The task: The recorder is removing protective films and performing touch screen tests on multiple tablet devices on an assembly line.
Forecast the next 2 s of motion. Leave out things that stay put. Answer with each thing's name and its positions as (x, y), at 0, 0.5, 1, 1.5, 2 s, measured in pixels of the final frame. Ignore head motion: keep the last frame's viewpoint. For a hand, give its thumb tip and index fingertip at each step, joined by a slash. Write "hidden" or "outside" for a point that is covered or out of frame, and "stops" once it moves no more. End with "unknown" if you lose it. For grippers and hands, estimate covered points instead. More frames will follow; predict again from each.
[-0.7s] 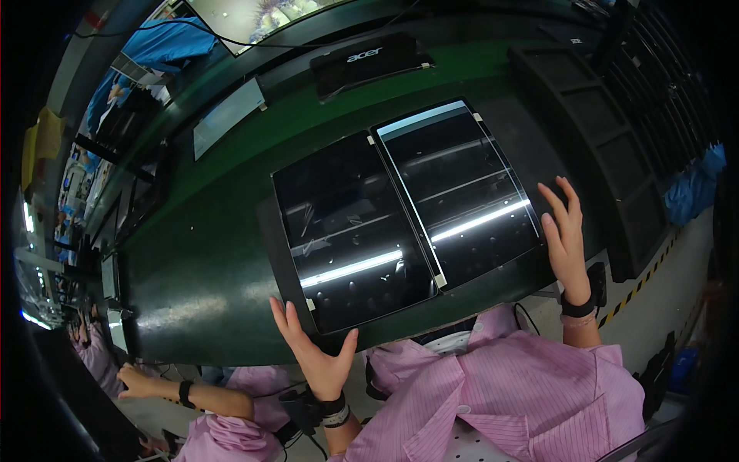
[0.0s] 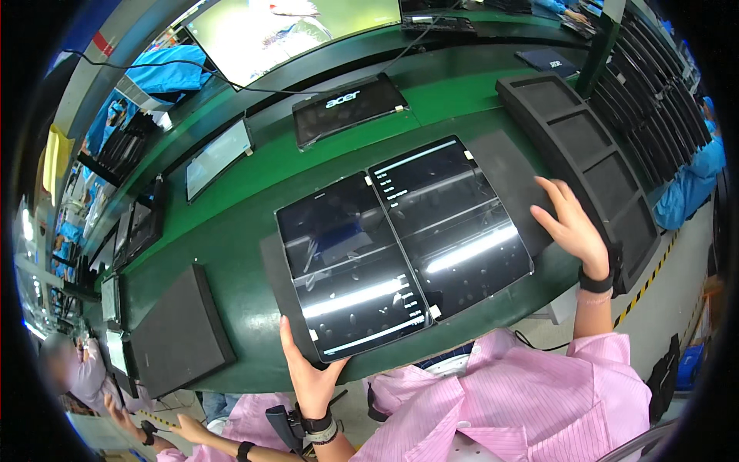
tablet with Acer logo screen: (348, 109) (334, 112) (306, 109) (475, 72) (625, 162)
black tablet with test menu: (350, 266) (358, 269) (350, 267) (331, 216) (289, 128)
black tablet with test menu: (450, 226) (450, 226) (450, 226) (427, 196) (361, 103)
flat black foam pad: (514, 185) (497, 158) (458, 155) (500, 175) (419, 90)
left hand: (346, 353)/(279, 321) (358, 352)/(297, 322) (362, 349)/(305, 313) (327, 289)/(269, 246) (287, 172)/(247, 147)
right hand: (532, 209)/(536, 178) (367, 106)/(388, 102) (339, 89)/(341, 88) (552, 80)/(550, 68) (673, 224)/(672, 206)

